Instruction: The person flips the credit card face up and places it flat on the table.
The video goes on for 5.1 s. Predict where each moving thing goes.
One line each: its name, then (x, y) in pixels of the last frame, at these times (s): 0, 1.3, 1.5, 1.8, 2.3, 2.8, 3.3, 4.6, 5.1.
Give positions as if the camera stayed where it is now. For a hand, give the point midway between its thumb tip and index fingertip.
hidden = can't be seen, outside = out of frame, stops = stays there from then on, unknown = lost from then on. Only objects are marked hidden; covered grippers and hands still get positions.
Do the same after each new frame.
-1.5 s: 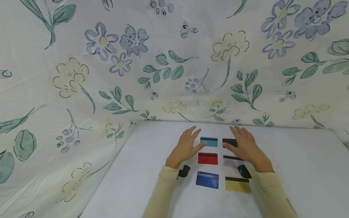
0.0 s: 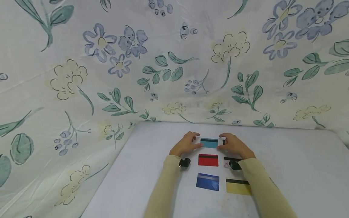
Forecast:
left hand: (192, 140) (192, 142) (192, 143) (192, 143) (192, 143) (192, 142) (192, 142) (197, 140) (200, 140)

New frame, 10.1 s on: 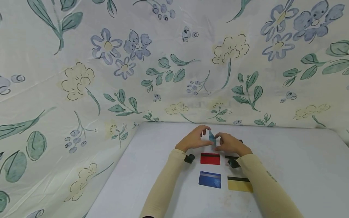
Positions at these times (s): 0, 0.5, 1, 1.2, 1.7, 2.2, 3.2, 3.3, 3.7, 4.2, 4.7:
left hand: (202, 136) (199, 136) (197, 138) (197, 139) (196, 141) stops

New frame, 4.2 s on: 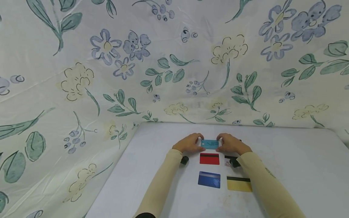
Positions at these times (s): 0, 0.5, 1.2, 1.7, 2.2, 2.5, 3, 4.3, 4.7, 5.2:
left hand: (195, 144) (195, 143) (204, 139) (212, 139) (215, 141) stops
right hand: (207, 145) (207, 145) (217, 138) (226, 138) (229, 142) (229, 143) stops

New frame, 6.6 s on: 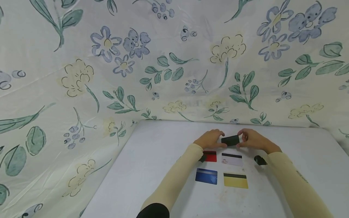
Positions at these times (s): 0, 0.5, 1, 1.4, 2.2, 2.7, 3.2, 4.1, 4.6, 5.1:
left hand: (215, 140) (218, 140) (221, 139) (222, 139) stops

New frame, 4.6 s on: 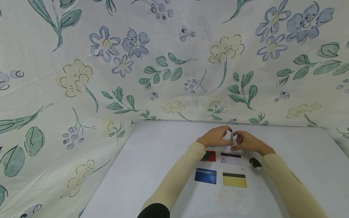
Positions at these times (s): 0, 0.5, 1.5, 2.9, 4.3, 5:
left hand: (223, 137) (222, 136) (218, 135) (213, 139) (212, 142) (212, 143)

